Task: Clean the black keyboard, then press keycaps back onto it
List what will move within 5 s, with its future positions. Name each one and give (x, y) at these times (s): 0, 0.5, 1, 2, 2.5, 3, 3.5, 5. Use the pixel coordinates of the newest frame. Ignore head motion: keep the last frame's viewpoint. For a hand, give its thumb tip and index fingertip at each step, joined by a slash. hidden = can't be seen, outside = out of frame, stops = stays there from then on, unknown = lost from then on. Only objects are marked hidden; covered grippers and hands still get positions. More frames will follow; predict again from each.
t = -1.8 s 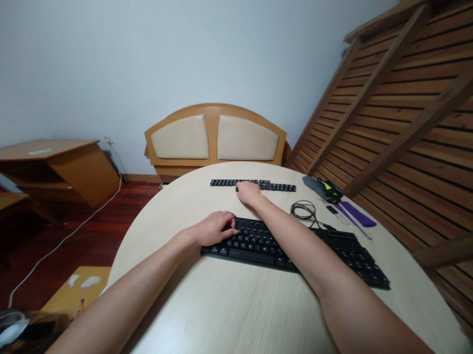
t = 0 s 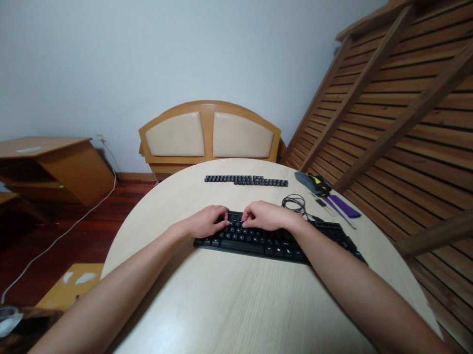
black keycap: (236, 182) (236, 182) (236, 182) (236, 182) (236, 182) (236, 182) (235, 182) (240, 224)
left hand: (230, 222)/(227, 223) (230, 223)/(226, 223) (230, 222)/(227, 223) (230, 223)/(226, 224) (230, 222)/(226, 223) (230, 223)/(226, 224) (230, 223)/(226, 224) (235, 243)/(238, 216)
right hand: (245, 226)/(243, 225) (245, 226)/(243, 226) (245, 225)/(245, 226) (244, 227)/(244, 227) (245, 226)/(244, 226) (243, 219)/(244, 220) (238, 190)/(237, 182) (244, 227)/(241, 228)

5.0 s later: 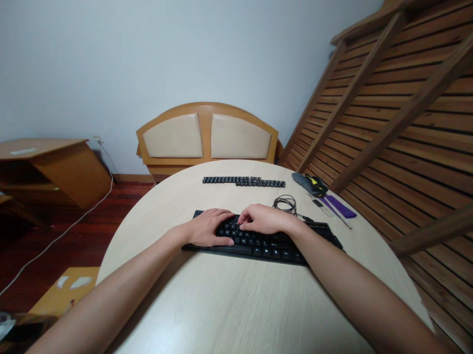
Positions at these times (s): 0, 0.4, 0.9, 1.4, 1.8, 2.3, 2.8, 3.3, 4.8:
right hand: (242, 228)/(239, 229) (241, 228)/(238, 227) (241, 226)/(238, 227) (241, 228)/(238, 226) (240, 226)/(240, 228) (241, 225)/(240, 228) (241, 225)/(239, 228) (241, 225)/(241, 228) (237, 218)/(238, 222)

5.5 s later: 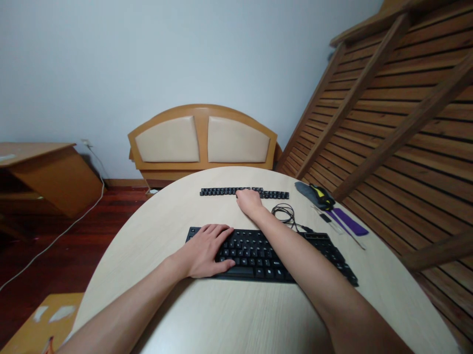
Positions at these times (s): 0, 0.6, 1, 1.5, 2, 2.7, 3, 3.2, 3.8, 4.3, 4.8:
black keycap: (237, 196) (243, 200) (246, 213) (248, 219) (249, 237) (245, 242) stops
right hand: (237, 201)/(239, 196) (247, 205)/(241, 197) (247, 216)/(244, 213) (248, 224)/(243, 220) (249, 243)/(246, 241) (246, 248)/(244, 245) (247, 247)/(243, 246) (248, 245)/(244, 248) (248, 240)/(244, 246) stops

